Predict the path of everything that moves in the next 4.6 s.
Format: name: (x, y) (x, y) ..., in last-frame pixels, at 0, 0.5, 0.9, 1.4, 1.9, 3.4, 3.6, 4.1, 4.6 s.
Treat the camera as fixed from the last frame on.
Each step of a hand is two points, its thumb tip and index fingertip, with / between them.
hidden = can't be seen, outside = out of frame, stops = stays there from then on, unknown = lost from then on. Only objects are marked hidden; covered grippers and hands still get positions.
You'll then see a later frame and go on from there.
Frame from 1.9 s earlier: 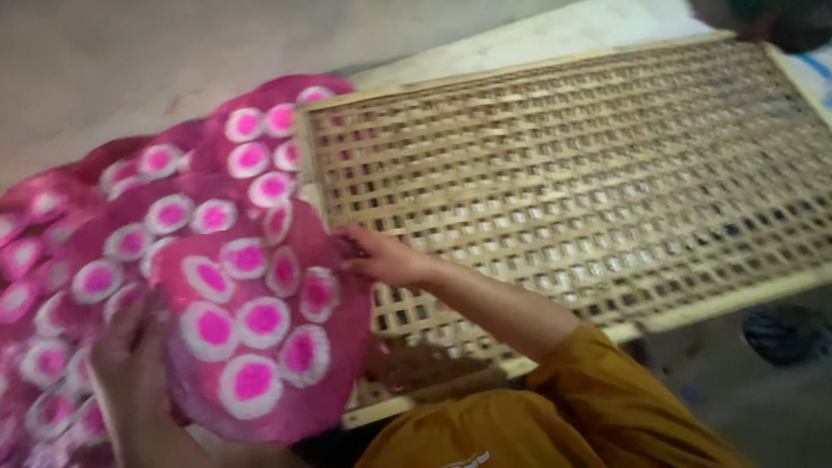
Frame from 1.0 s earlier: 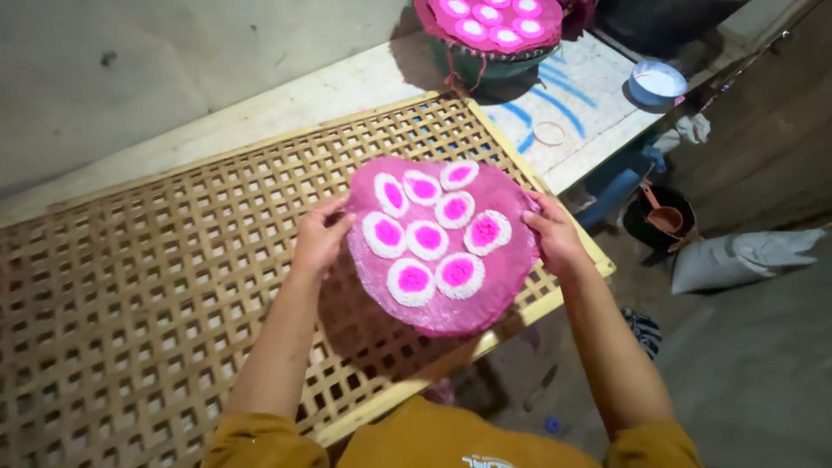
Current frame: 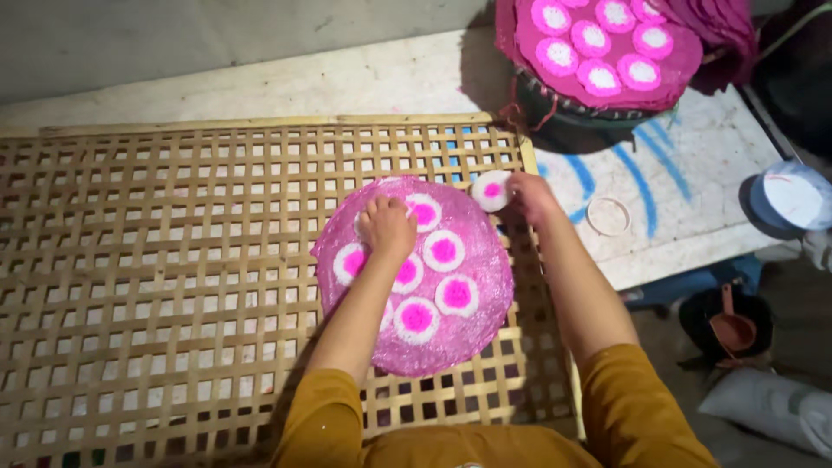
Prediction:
white cracker with pink centre: (493, 190) (513, 124) (500, 116) stops
white cracker with pink centre: (421, 212) (429, 198) (451, 172) (500, 166) (504, 159) (466, 159) stops
white cracker with pink centre: (383, 246) (383, 246) (383, 246) (365, 227) (369, 225) (468, 189) stops
white cracker with pink centre: (443, 251) (443, 251) (443, 251) (443, 251) (443, 251) (495, 223) (501, 215) (469, 223) (469, 223)
white cracker with pink centre: (456, 295) (456, 295) (456, 295) (456, 295) (456, 295) (446, 280) (441, 283) (492, 277) (491, 262)
white cracker with pink centre: (404, 272) (404, 272) (404, 272) (404, 272) (404, 272) (404, 272) (404, 272) (404, 272) (366, 269)
left hand: (415, 216)/(399, 205) (441, 188)/(432, 174) (465, 163)/(459, 153) (391, 207)/(375, 189) (379, 217)/(370, 211) (457, 275)/(450, 242) (441, 283)/(431, 263) (483, 258)/(484, 253) (373, 273)/(357, 249)
right hand: (504, 174)/(502, 177) (513, 126)/(518, 114) (506, 138)/(503, 137) (512, 158)/(515, 143) (515, 151)/(525, 132) (502, 216)/(500, 201) (507, 211)/(512, 195) (503, 268)/(490, 268) (498, 264)/(505, 239)

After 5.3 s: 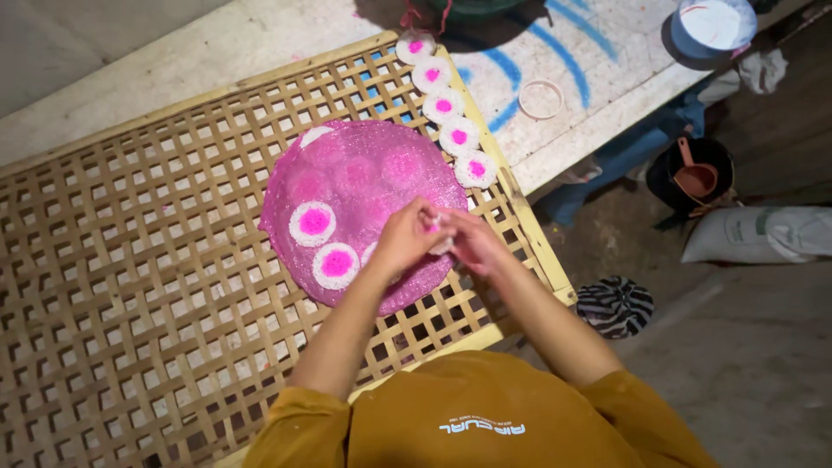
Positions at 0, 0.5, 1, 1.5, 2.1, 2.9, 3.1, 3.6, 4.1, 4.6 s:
round pink mesh sheet: (364, 214) (364, 214) (364, 214) (364, 214) (364, 214) (364, 214) (364, 214) (412, 227) (415, 223) (389, 172)
white cracker with pink centre: (439, 234) (494, 199) (489, 195) (489, 195) (489, 195) (489, 195) (489, 195) (489, 195) (489, 195) hidden
white cracker with pink centre: (409, 242) (409, 242) (393, 263) (487, 248) (507, 233) (512, 227) (512, 227) (512, 227) (512, 227) hidden
white cracker with pink centre: (335, 265) (335, 265) (335, 265) (335, 265) (349, 264) (487, 270) (527, 259) (539, 259) hidden hidden
white cracker with pink centre: (312, 222) (312, 222) (312, 222) (312, 222) (312, 222) (312, 222) (354, 254) (366, 246) (387, 232) (428, 31)
white cracker with pink centre: hidden hidden hidden hidden hidden (327, 141) (327, 141) (327, 141) (327, 141) (328, 116)
left hand: (445, 231)/(436, 213) (477, 191)/(477, 182) (392, 263)/(384, 250) (473, 243)/(477, 223) (358, 264)/(335, 247) (444, 269)/(431, 252) (369, 248)/(341, 224) (343, 248)/(342, 244) (364, 228)/(358, 219) (308, 165)/(287, 146)
right hand: (443, 214)/(429, 216) (498, 193)/(502, 177) (441, 260)/(434, 251) (494, 244)/(488, 230) (509, 230)/(512, 215) (496, 268)/(491, 258) (537, 259)/(541, 241) (469, 251)/(466, 233) (399, 230)/(389, 232) (432, 35)/(429, 30)

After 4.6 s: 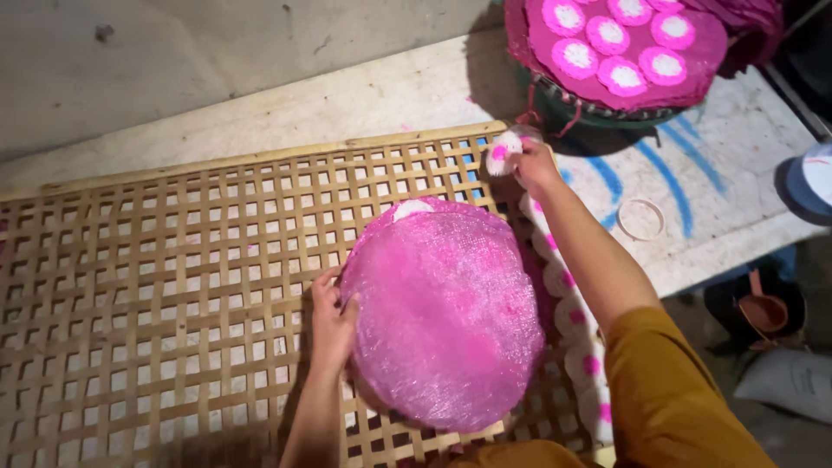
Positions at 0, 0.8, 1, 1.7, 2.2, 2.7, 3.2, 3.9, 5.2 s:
round pink mesh sheet: (442, 319) (160, 364) stops
round pink mesh sheet: (423, 311) (423, 311) (423, 311) (423, 311) (425, 282) (364, 304) stops
white cracker with pink centre: (503, 153) (464, 142) stops
white cracker with pink centre: (393, 259) (399, 211) (395, 218) (440, 144) (425, 144) stops
white cracker with pink centre: (364, 342) (364, 342) (364, 342) (364, 342) (367, 239) (409, 146) (389, 146) stops
white cracker with pink centre: hidden (422, 256) (422, 256) (422, 256) (422, 256) (422, 256) (406, 242) (482, 168) (464, 161)
white cracker with pink centre: hidden (433, 256) (433, 256) (433, 256) (433, 256) (433, 256) (433, 256) (437, 240) (470, 194)
white cracker with pink centre: hidden (456, 307) (456, 307) (456, 307) (456, 307) (456, 307) (456, 307) (456, 307) (472, 274)
left hand: (360, 289)/(343, 262) (177, 338)/(154, 325) (320, 284)/(307, 260) (331, 279)/(325, 274) (337, 249)/(339, 241) (359, 260)/(354, 245) (410, 244)/(396, 231) (439, 245)/(422, 222) (479, 278)/(472, 276)
right hand: (506, 156)/(504, 150) (413, 207)/(410, 198) (399, 227)/(395, 219) (449, 143)/(447, 129) (357, 243)/(369, 223) (419, 137)/(417, 125) (420, 180)/(422, 186) (488, 169)/(490, 153) (487, 243)/(476, 266)

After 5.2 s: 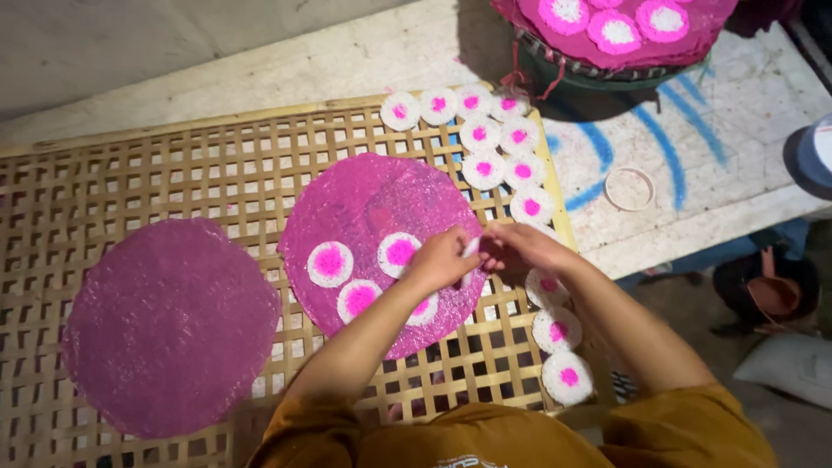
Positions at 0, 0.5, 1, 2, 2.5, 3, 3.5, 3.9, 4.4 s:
white cracker with pink centre: (471, 257) (485, 229) (447, 272) stops
white cracker with pink centre: (400, 254) (400, 254) (369, 317) (451, 326) stops
white cracker with pink centre: (419, 306) (419, 306) (419, 306) (419, 306) (373, 411) (446, 371) (452, 364) (459, 367) (459, 367)
white cracker with pink centre: (360, 302) (360, 302) (360, 302) (360, 302) (360, 302) (360, 302) (307, 403) (319, 435) (457, 396)
left hand: (480, 261)/(472, 259) (474, 224)/(472, 209) (380, 292)/(366, 270) (453, 279)/(451, 265) (399, 362)/(399, 345) (455, 329)/(455, 316) (348, 337)/(353, 307) (357, 384)/(359, 365) (472, 347)/(472, 330)
right hand: (488, 226)/(478, 249) (498, 219)/(497, 200) (462, 275)/(456, 259) (483, 281)/(485, 259) (423, 377)/(416, 368) (480, 325)/(486, 307) (463, 346)/(473, 322) (380, 383)/(362, 377) (492, 353)/(496, 335)

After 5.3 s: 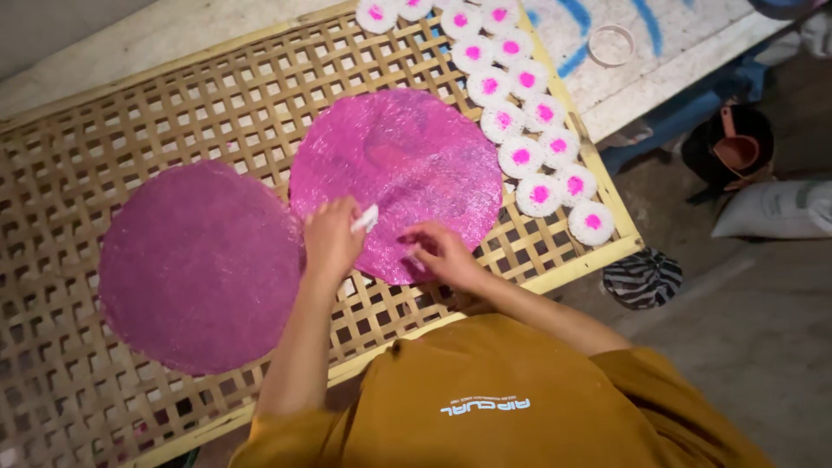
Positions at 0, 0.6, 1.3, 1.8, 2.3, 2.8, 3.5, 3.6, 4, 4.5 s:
round pink mesh sheet: (395, 186) (395, 186) (395, 186) (386, 204) (427, 200) (306, 249) (160, 314) stops
white cracker with pink centre: (591, 222) (591, 222) (596, 199) (602, 220) (608, 240) (608, 240) hidden hidden hidden hidden
white cracker with pink centre: (365, 218) (547, 230) (559, 248) (559, 248) (559, 248) (559, 248) hidden hidden hidden hidden
woven bamboo tray: (254, 227) (254, 227) (254, 227) (254, 227) (254, 227) (254, 227) (254, 227) (254, 227) (254, 227) (120, 281)
left hand: (361, 227)/(362, 218) (522, 234)/(521, 222) (413, 204)/(376, 187) (320, 223)/(293, 207) (330, 205)/(322, 203) (203, 292)/(184, 287) outside outside (15, 405)/(21, 403) outside
right hand: (412, 249)/(402, 240) (546, 235)/(547, 216) (580, 196)/(591, 172) (502, 194)/(497, 177) (439, 224)/(431, 214) (412, 245)/(403, 236) (346, 276)/(340, 268) (311, 276)/(305, 269) outside outside

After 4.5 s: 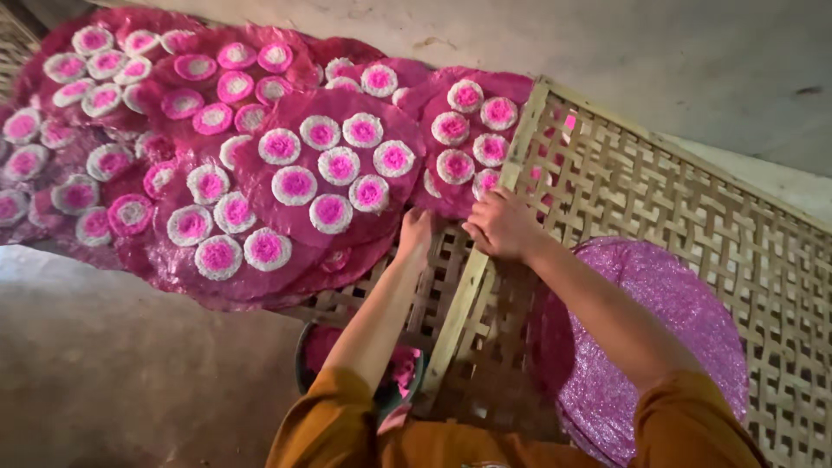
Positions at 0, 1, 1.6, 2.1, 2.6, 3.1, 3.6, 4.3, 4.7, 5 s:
woven bamboo tray: (709, 331) (705, 333) (686, 335) (691, 331) (691, 320) (681, 328) (685, 317) (692, 339) stops
pink mesh sheet with crackers: (471, 140) (471, 130) (437, 122) (385, 155) (385, 155) (385, 155) (385, 155) (405, 183) (431, 192) (555, 273)
white cracker with pink centre: hidden hidden hidden hidden hidden hidden (391, 122) (384, 177) stops
left hand: (431, 209)/(435, 208) (448, 163)/(425, 182) (395, 129)/(382, 109) (468, 118)/(476, 108) (569, 109)/(573, 108) (552, 103)/(551, 101) (390, 119)/(391, 93) (323, 161)/(318, 150) (353, 153)/(347, 146) (482, 186)/(478, 180)
right hand: (467, 228)/(477, 228) (459, 220)/(474, 221) (455, 220)/(468, 220) (457, 214)/(473, 210) (470, 199)/(470, 188) (470, 203)/(478, 195) (478, 198)/(486, 193) (476, 144)/(483, 135) (505, 148)/(512, 144) (655, 248)/(655, 242)

